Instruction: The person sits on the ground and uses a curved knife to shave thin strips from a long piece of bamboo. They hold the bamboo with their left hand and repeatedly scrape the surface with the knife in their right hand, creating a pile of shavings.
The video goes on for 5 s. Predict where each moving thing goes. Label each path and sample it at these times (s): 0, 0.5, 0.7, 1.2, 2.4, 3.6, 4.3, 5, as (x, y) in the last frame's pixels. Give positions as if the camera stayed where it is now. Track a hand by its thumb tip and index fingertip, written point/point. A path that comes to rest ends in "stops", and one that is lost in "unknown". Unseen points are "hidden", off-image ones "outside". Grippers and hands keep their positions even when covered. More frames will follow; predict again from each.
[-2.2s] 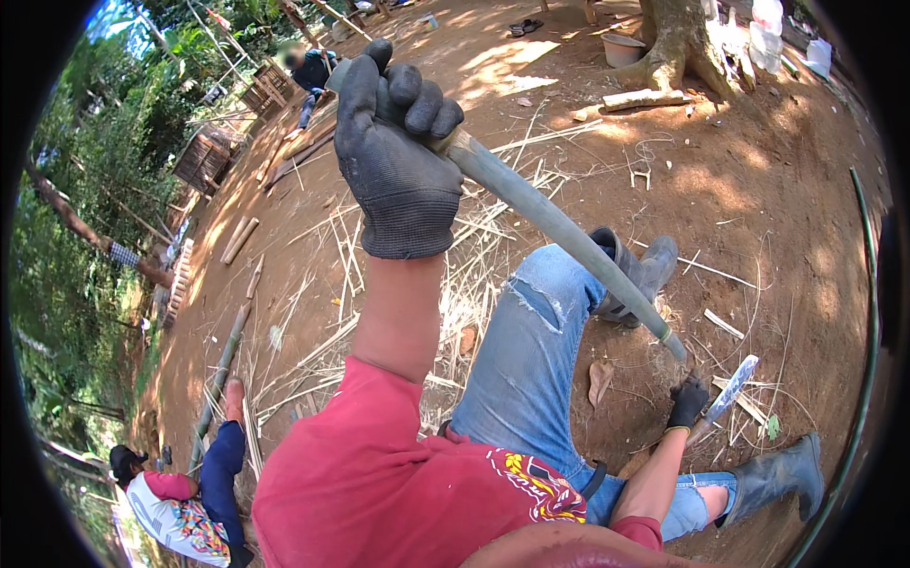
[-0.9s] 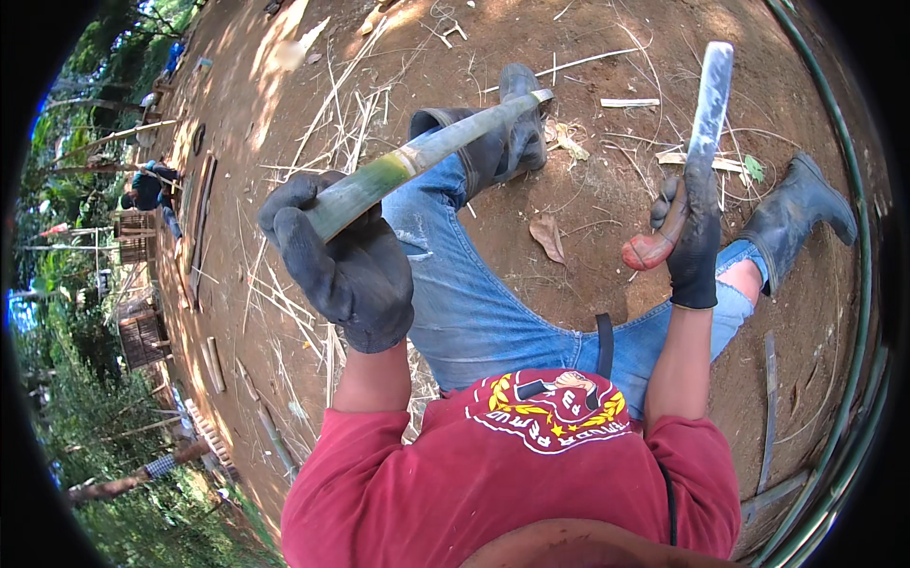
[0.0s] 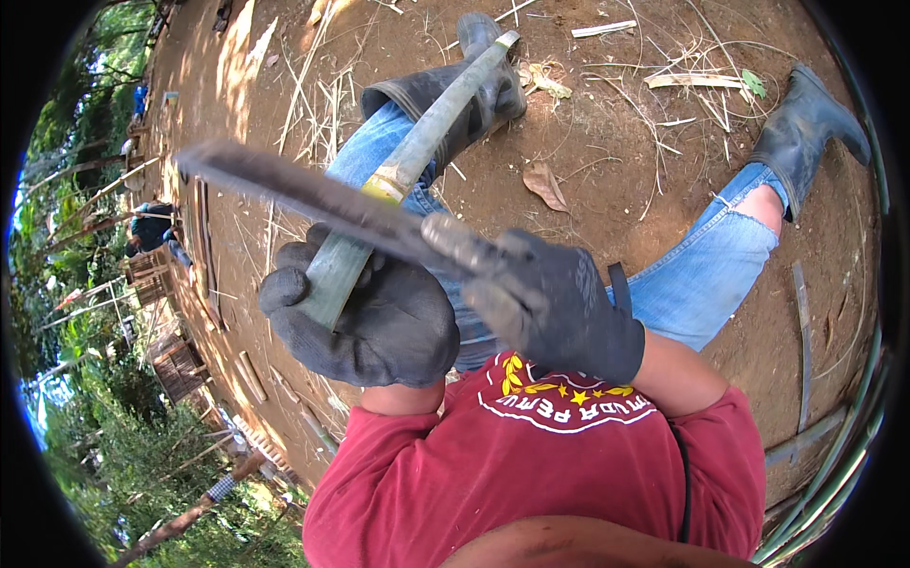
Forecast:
long split bamboo strip: (424, 142) (399, 145) (406, 136) (403, 134) (371, 115) (382, 85) (329, 100) (419, 36)
curved knife with reddish handle: (355, 216) (324, 267) (392, 166) (424, 143) (383, 136) (648, 115) (661, 117) (658, 127)
left hand: (281, 300)/(294, 265) (255, 295)/(256, 247) (265, 306)/(281, 257) (261, 303)/(298, 273) (222, 285)/(225, 234) (164, 282)/(226, 198) (69, 231)/(101, 186) outside
right hand: (466, 300)/(438, 239) (454, 304)/(422, 239) (463, 265)/(442, 191) (489, 257)/(456, 193) (439, 248)/(411, 177) (644, 111)/(639, 113) (643, 122)/(666, 113) (529, 151)/(518, 152)

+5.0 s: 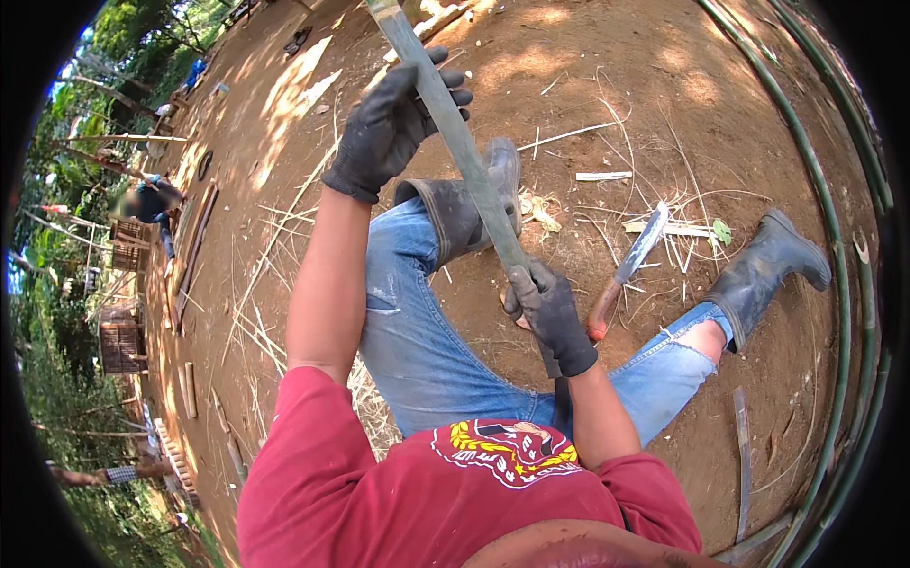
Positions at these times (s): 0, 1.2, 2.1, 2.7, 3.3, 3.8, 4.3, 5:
long split bamboo strip: (466, 159) (433, 137) (386, 148) (473, 183) (468, 235) (456, 235) (561, 191) (490, 233)
left hand: (401, 62)/(443, 52) (395, 90)/(431, 59) (289, 102)/(315, 109) (401, 84)/(441, 75) (379, 82)/(411, 76) (354, 84)/(390, 73) (532, 303)/(543, 265) (409, 291)/(407, 266)
right hand: (515, 268)/(507, 268) (508, 279)/(483, 289) (498, 291)/(519, 289) (511, 277)/(518, 278) (514, 276)/(486, 276) (489, 304)/(471, 286) (534, 261)/(559, 232) (598, 286)/(639, 276)

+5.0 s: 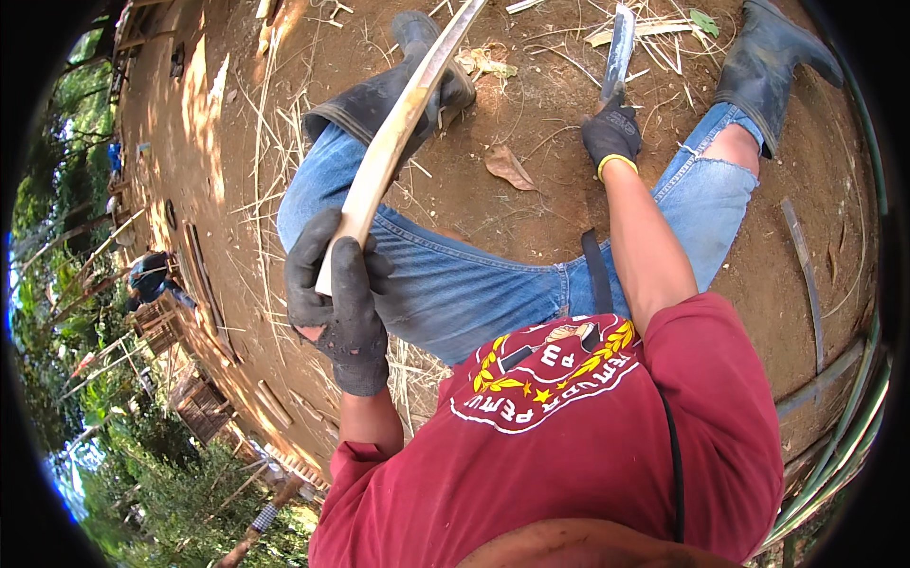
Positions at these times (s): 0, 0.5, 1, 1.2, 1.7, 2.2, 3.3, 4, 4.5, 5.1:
long split bamboo strip: (401, 121) (300, 134) (289, 103) (366, 106) (444, 136) (416, 157) (404, 138) (349, 141) (352, 126) (331, 109)
curved knife with reddish handle: (616, 74) (647, 43) (445, 52) (334, 124) (347, 152) (328, 158) (351, 165) (336, 194) (296, 259) (392, 120)
left hand: (339, 242)/(329, 213) (162, 288)/(149, 235) (93, 348)/(49, 243) (134, 383)/(49, 365) (221, 466)/(135, 505) (241, 493)/(149, 526) (220, 454)/(139, 494) (161, 390)/(90, 392) (146, 377)/(91, 363) (119, 347)/(77, 355)
right hand: (586, 117)/(627, 91) (612, 57)/(619, 46) (498, 133)/(485, 115) (452, 201)/(452, 165) (456, 228)/(474, 197) (455, 235)/(468, 201) (455, 261)/(474, 220) (437, 287)/(447, 214) (429, 291)/(443, 216) (445, 194)/(457, 162)

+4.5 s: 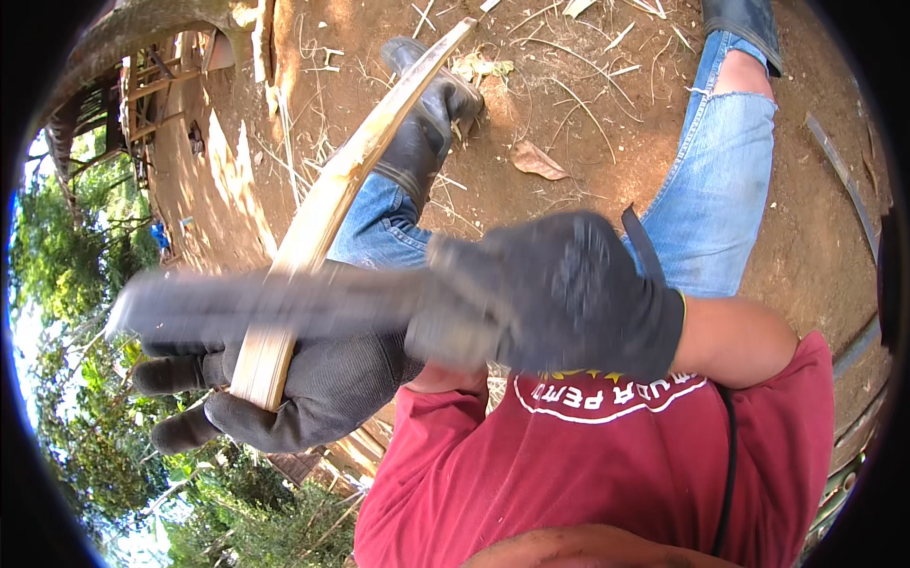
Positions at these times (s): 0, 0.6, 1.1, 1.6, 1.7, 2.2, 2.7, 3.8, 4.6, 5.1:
long split bamboo strip: (346, 173) (326, 162) (323, 161) (342, 156) (333, 156) (341, 159) (338, 151) (316, 141) (355, 198) (337, 210)
curved knife with reddish handle: (327, 302) (390, 155) (390, 124) (405, 109) (401, 106) (396, 98) (347, 177) (435, 92) (430, 123) (357, 193)
left hand: (208, 420)/(161, 416) (184, 401)/(148, 412) (180, 379)/(144, 399) (193, 395)/(147, 412) (190, 394)/(146, 407) (186, 387)/(147, 411) (184, 379)/(145, 393) (53, 403)/(82, 421) (156, 483)/(185, 480) (144, 469)/(187, 453)
right hand: (463, 305)/(459, 230) (462, 208)/(467, 173) (458, 151)/(492, 134) (457, 135)/(487, 118) (456, 142)/(488, 126) (449, 133)/(458, 104) (412, 185)/(436, 146) (517, 140)/(514, 107) (522, 151)/(504, 114) (476, 192)/(455, 155)

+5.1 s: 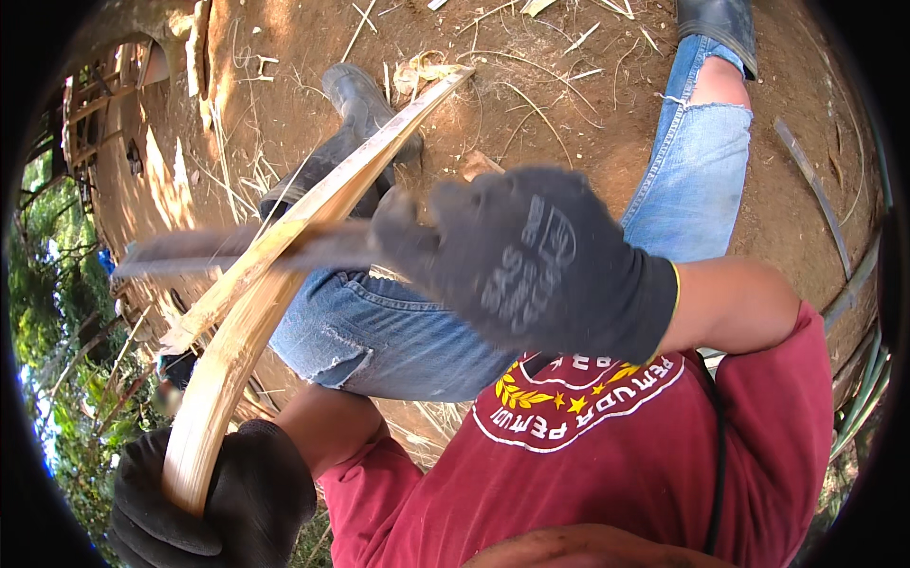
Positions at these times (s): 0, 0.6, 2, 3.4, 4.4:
long split bamboo strip: (284, 270) (293, 233) (299, 216) (298, 214) (306, 215)
curved knife with reddish handle: (306, 246) (324, 197) (383, 130) (411, 107) (402, 125)
right hand: (445, 235)/(421, 192) (457, 210)/(444, 173) (458, 170)/(453, 138) (477, 155)/(475, 107) (483, 159)/(475, 128)

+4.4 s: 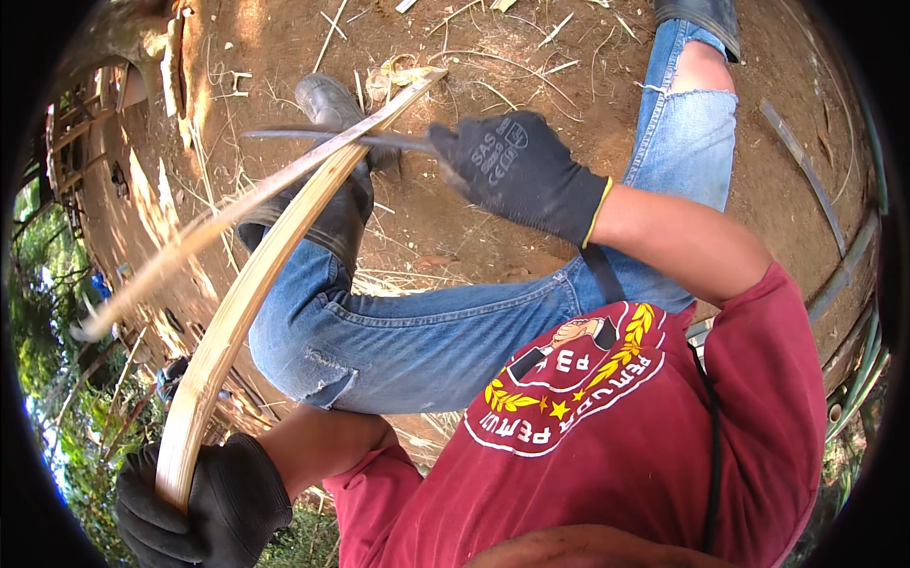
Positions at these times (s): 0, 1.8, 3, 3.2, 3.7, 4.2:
long split bamboo strip: (277, 244) (273, 238) (254, 238) stops
curved knife with reddish handle: (370, 139) (394, 119) (400, 111) (367, 138) (414, 104) (418, 101)
right hand: (455, 167)/(445, 135) (466, 146)/(453, 114) (461, 147)/(456, 117) (454, 155)/(448, 132) (479, 135)/(469, 108) (479, 132)/(473, 107)

